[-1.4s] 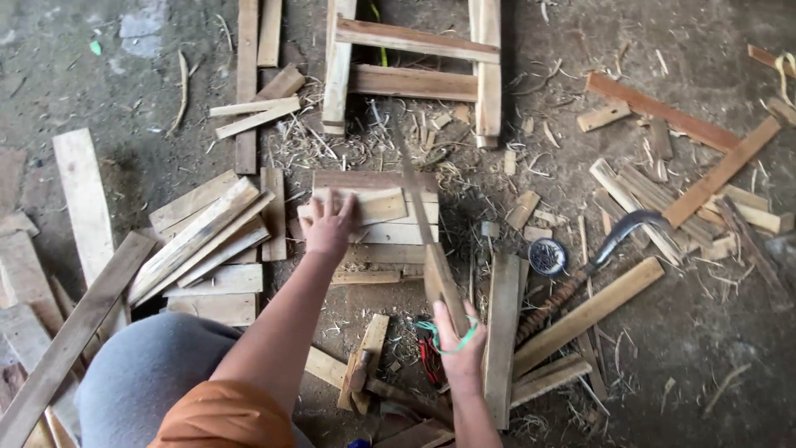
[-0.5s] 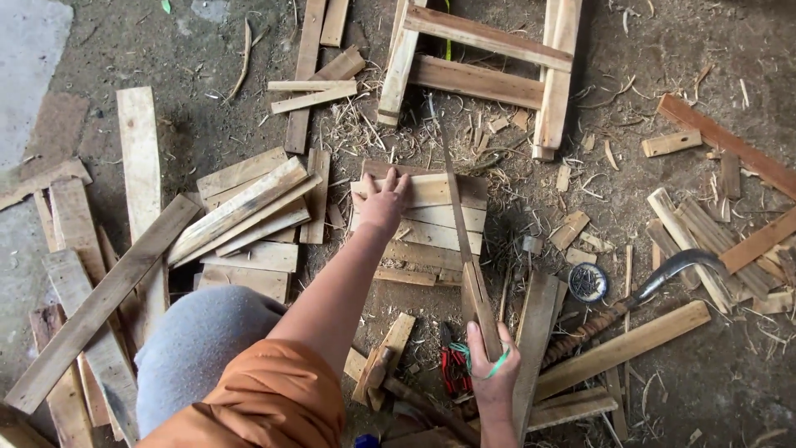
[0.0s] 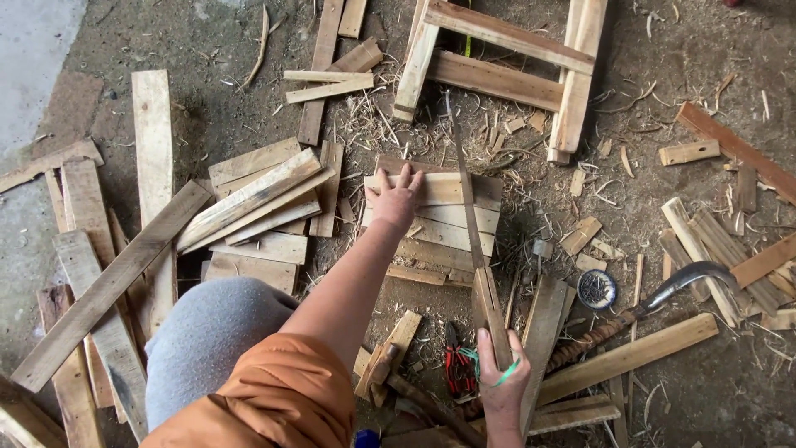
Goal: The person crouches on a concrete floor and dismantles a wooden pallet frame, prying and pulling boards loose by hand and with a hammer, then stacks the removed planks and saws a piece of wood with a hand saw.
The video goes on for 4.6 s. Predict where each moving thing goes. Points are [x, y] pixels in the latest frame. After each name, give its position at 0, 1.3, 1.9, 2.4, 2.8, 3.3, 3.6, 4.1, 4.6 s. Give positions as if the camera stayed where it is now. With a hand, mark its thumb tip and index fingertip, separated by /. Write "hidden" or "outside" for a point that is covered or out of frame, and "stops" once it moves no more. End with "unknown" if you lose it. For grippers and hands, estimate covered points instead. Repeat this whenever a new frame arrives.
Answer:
right hand: [483, 335]/[481, 348] [472, 322]/[471, 332] [472, 331]/[470, 344] [470, 314]/[467, 322] [469, 320]/[466, 330] [466, 331]/[463, 344] [467, 332]/[465, 341] stops

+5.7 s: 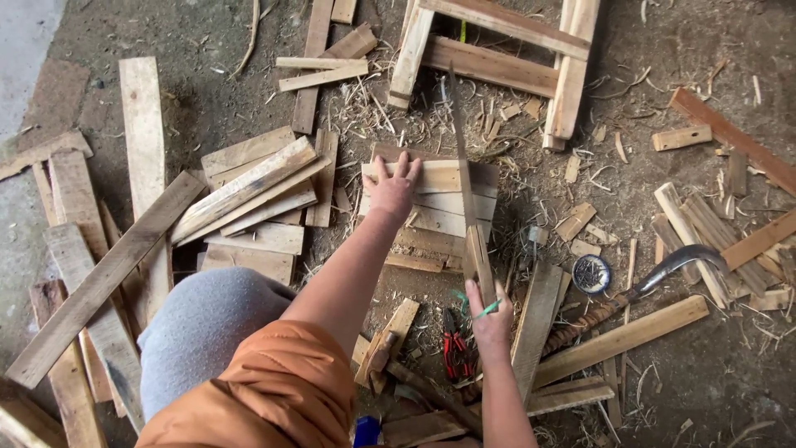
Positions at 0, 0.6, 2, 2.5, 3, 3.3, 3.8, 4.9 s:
hand saw with wooden handle: [469, 208] [471, 227] [470, 221] [470, 235] [471, 235] [472, 213] [468, 207] [472, 223]
right hand: [470, 287]/[467, 301] [471, 309]/[471, 312] [468, 301]/[468, 305] [471, 316]/[471, 318] [467, 315]/[468, 318] [466, 297]/[470, 296] [464, 290]/[470, 291] [466, 308]/[469, 309]

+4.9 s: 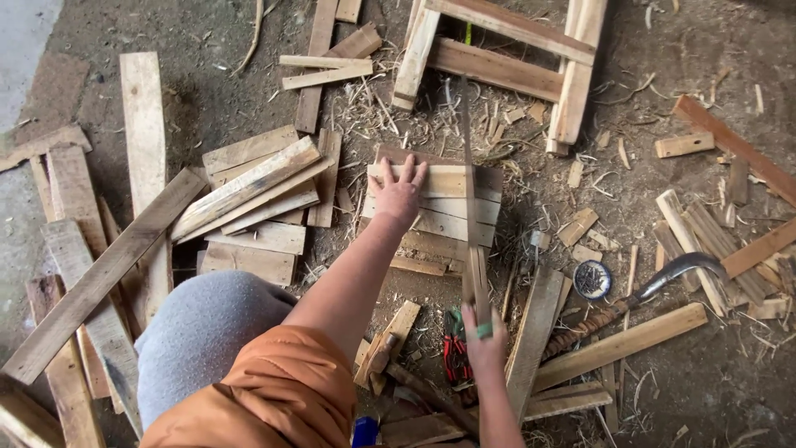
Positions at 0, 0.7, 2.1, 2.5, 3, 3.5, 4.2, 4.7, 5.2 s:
hand saw with wooden handle: [471, 225] [472, 257] [469, 247] [469, 225] [468, 226] [469, 228] [470, 253] [467, 252] [476, 261]
left hand: [417, 209]/[426, 161] [404, 199]/[428, 163] [413, 204]/[429, 166] [411, 208]/[426, 168] [415, 204]/[426, 170] [401, 200]/[426, 164] [401, 201]/[427, 165] [427, 192]/[419, 170] [422, 151]/[411, 152]
right hand: [464, 310]/[467, 310] [468, 344]/[467, 350] [461, 333]/[462, 336] [461, 306]/[462, 310] [451, 304]/[469, 309] [462, 309]/[466, 312] [466, 339]/[464, 348] [464, 337]/[462, 343] [470, 348]/[472, 353]

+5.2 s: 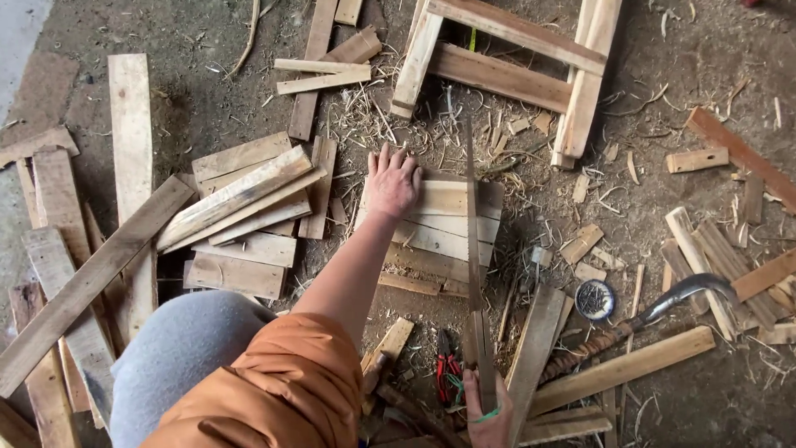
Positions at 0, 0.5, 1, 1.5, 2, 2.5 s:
hand saw with wooden handle: [475, 284] [472, 271] [470, 235] [474, 224] [471, 213] [486, 212]
right hand: [467, 377]/[469, 380] [463, 361]/[462, 371] [463, 317]/[461, 326] [472, 300]/[471, 307] [472, 284]/[476, 289] [482, 290]/[484, 294]

